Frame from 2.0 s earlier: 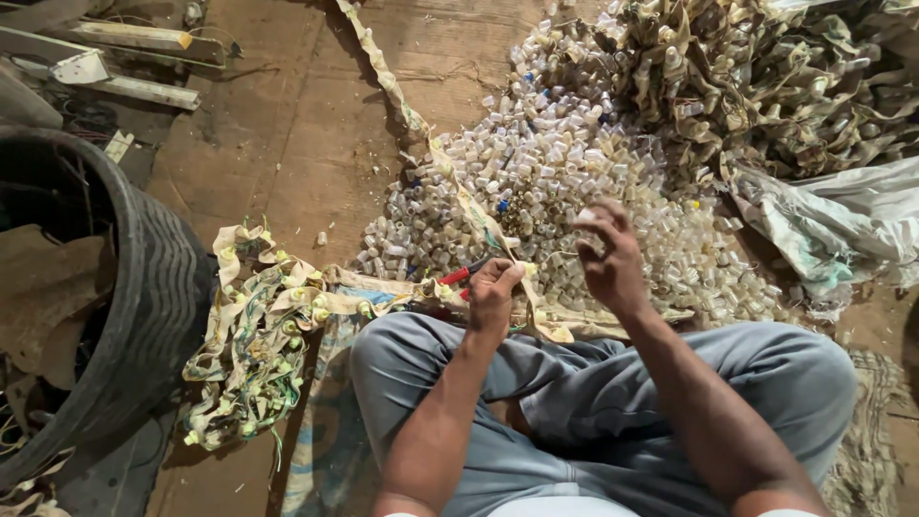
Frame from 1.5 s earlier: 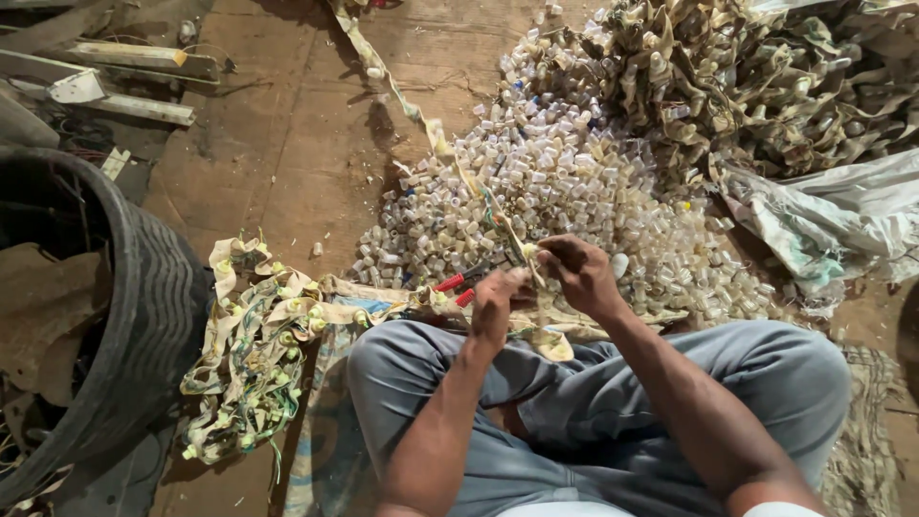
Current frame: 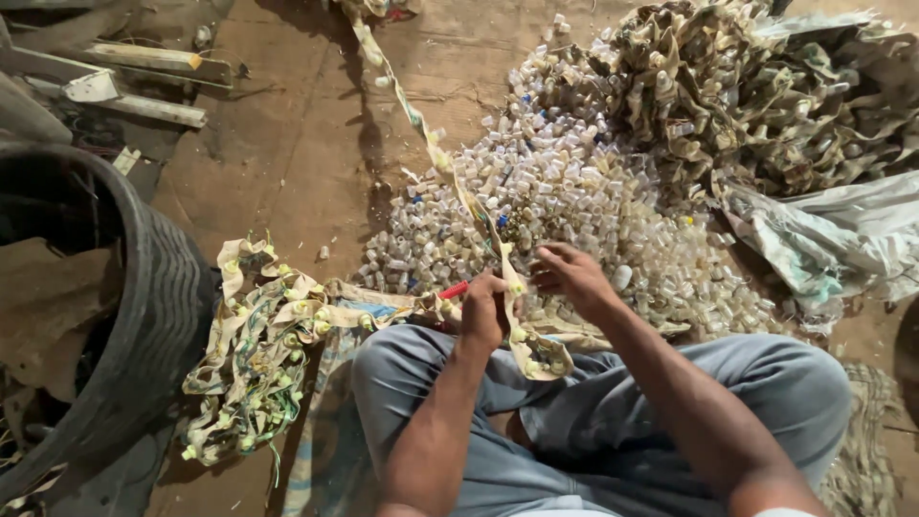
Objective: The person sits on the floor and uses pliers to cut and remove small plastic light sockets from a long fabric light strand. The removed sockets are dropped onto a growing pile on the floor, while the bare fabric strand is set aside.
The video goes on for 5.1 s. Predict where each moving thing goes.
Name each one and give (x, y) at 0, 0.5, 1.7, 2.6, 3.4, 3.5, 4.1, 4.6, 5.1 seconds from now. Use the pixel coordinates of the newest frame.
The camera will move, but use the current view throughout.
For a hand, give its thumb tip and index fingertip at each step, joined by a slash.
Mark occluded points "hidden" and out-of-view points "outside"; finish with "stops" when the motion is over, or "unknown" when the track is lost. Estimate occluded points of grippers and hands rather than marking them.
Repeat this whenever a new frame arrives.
long beige fabric light strand: (477, 213) (468, 204) (461, 223) (422, 223) (501, 180) (456, 193) (458, 231) (460, 258) (470, 247)
left hand: (501, 279)/(514, 273) (457, 266)/(461, 261) (415, 208)/(470, 211) (384, 64)/(390, 49) (374, 98)/(366, 74) (362, 91)/(349, 65) (480, 277)/(490, 283) (521, 277)/(529, 276) (528, 271)/(531, 262)
right hand: (542, 248)/(534, 246) (459, 144)/(461, 144) (622, 442)/(621, 451) (563, 345)/(550, 346) (561, 337)/(546, 326) (561, 329)/(546, 319) (554, 321)/(534, 297) (544, 287)/(543, 277) (549, 292)/(544, 269)

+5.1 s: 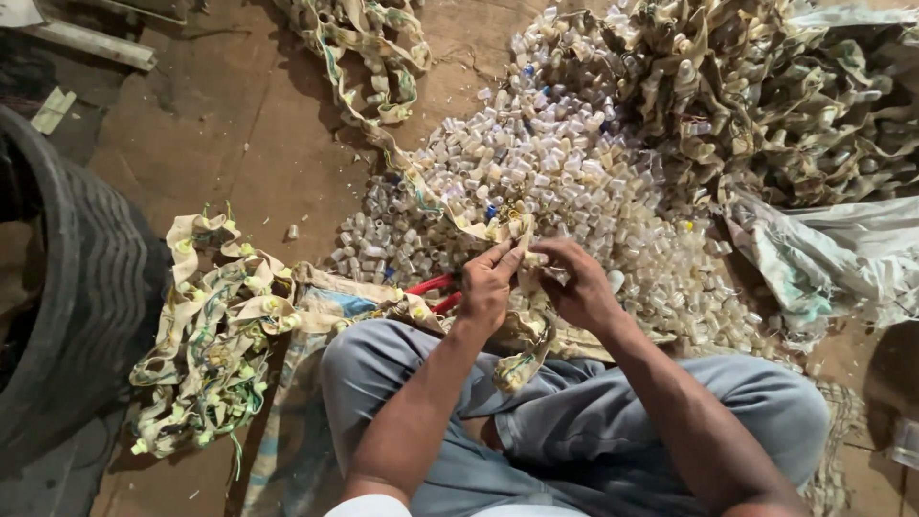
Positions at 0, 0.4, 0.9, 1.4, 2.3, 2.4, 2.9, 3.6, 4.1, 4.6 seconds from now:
long beige fabric light strand: (459, 218) (464, 219) (472, 224) (476, 202) (477, 201) (478, 203) (479, 204) (478, 206) (478, 204) (479, 191)
small translucent plastic socket cap: hidden hidden hidden (540, 260) (562, 240) hidden hidden hidden hidden hidden
left hand: (519, 249)/(523, 238) (526, 248)/(527, 238) (522, 261)/(530, 255) (526, 255)/(525, 252) (523, 250)/(522, 253) (524, 256)/(525, 257) (529, 266)/(532, 271) (517, 256)/(525, 260) (521, 256)/(529, 258) (547, 292)/(545, 282)
right hand: (541, 274)/(539, 249) (541, 258)/(542, 250) (564, 252)/(559, 239) (544, 263)/(541, 254) (567, 248)/(560, 243) (581, 246)/(574, 229) (547, 259)/(543, 248) (536, 267)/(536, 251) (556, 260)/(545, 256) (538, 255)/(538, 238)

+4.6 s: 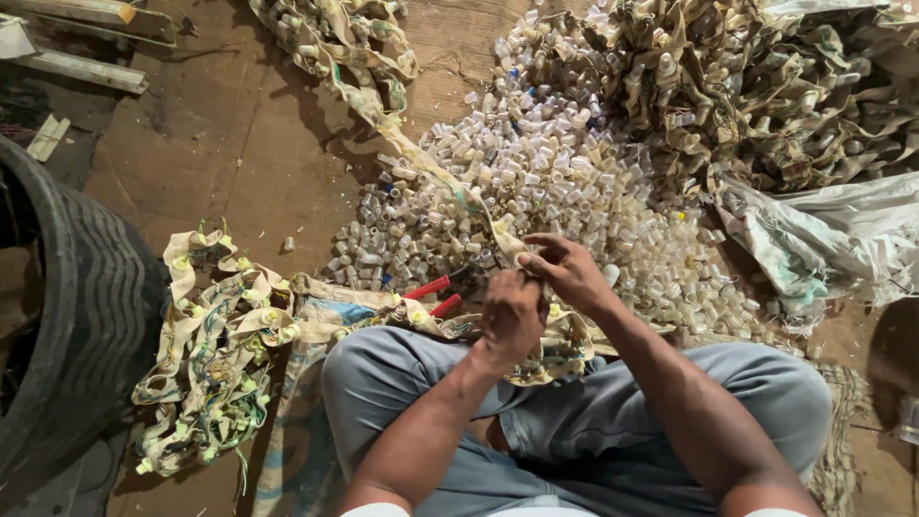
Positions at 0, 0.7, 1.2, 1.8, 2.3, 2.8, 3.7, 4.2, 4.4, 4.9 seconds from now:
left hand: (538, 294)/(536, 284) (515, 257)/(514, 267) (518, 257)/(513, 264) (517, 256)/(514, 262) (515, 257)/(513, 262) (525, 263)/(523, 259) (512, 258)/(512, 260) stops
right hand: (528, 258)/(527, 241) (538, 249)/(526, 250) (532, 258)/(531, 245) (537, 254)/(536, 253) (561, 244)/(553, 230) (536, 246)/(531, 249) (533, 254)/(534, 238) (533, 257)/(533, 254) stops

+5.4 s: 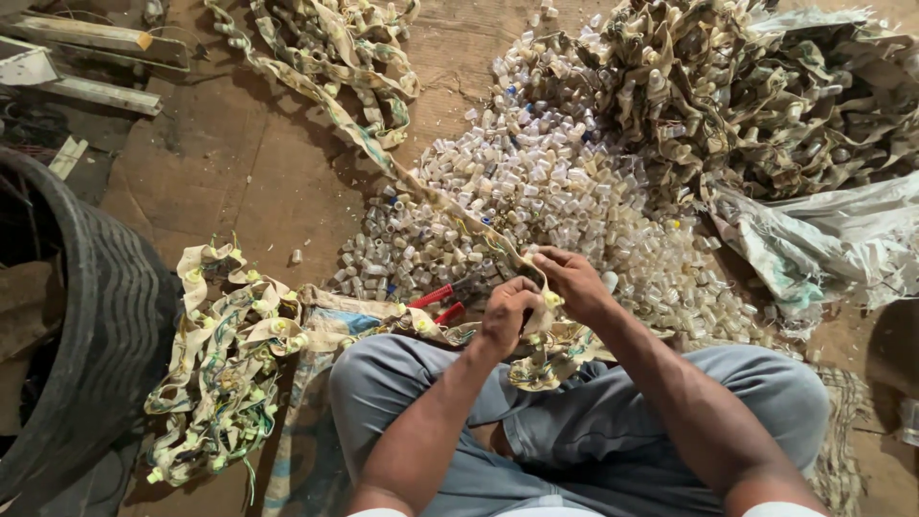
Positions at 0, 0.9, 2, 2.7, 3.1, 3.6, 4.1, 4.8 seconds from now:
left hand: (536, 297)/(538, 296) (516, 266)/(513, 269) (521, 278)/(521, 275) (526, 270)/(526, 259) (520, 267)/(522, 259) (518, 265)/(519, 259) (519, 269)/(518, 260) (516, 262)/(518, 260)
right hand: (540, 255)/(526, 254) (533, 263)/(531, 261) (558, 251)/(557, 228) (543, 252)/(541, 256) (542, 260)/(544, 264) (562, 247)/(554, 243) (574, 243)/(575, 218) (538, 268)/(529, 254)

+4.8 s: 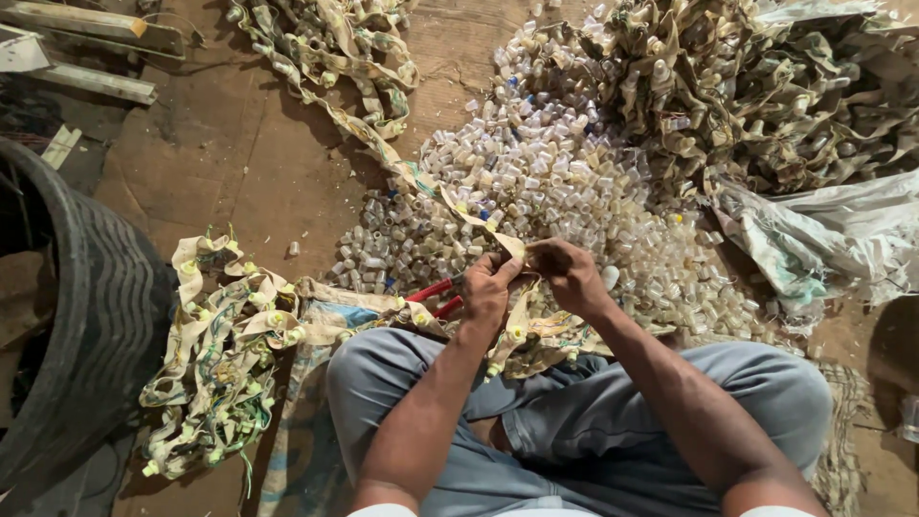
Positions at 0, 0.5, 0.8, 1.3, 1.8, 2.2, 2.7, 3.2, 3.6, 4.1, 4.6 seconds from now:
small translucent plastic socket cap: hidden hidden hidden hidden hidden hidden (531, 262) (532, 263) (562, 236) hidden hidden
left hand: (515, 259)/(518, 256) (516, 259)/(515, 260) (516, 261)/(515, 262) (516, 261)/(513, 262) (526, 269)/(524, 269) (516, 258)/(515, 261) (522, 260)/(514, 265) (521, 262)/(515, 265) (524, 267)/(517, 270) (536, 273)/(527, 287) (518, 262)/(520, 265)
right hand: (538, 265)/(529, 251) (535, 259)/(532, 251) (538, 259)/(534, 255) (551, 257)/(539, 254) (542, 249)/(530, 250) (529, 270)/(528, 259) (531, 266)/(530, 259) (539, 263)/(533, 251) (570, 252)/(559, 227) (540, 254)/(533, 258) (537, 263)/(534, 247)

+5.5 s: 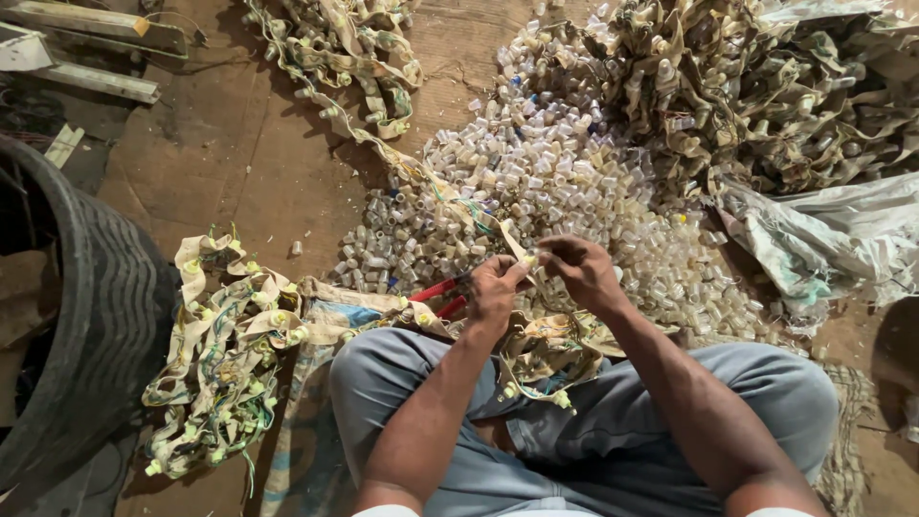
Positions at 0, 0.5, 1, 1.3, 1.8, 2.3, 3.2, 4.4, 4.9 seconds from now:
left hand: (525, 262)/(525, 266) (540, 292)/(545, 294) (522, 259)/(521, 263) (518, 258)/(519, 260) (519, 258)/(518, 260) (522, 261)/(522, 264) (520, 259)/(522, 259) (532, 277)/(536, 276) (534, 286)/(539, 287)
right hand: (548, 257)/(540, 248) (545, 246)/(534, 239) (537, 260)/(533, 253) (533, 270)/(534, 249) (551, 256)/(544, 250) (559, 242)/(558, 226) (540, 253)/(537, 249) (562, 232)/(551, 231) (550, 242)/(547, 256)

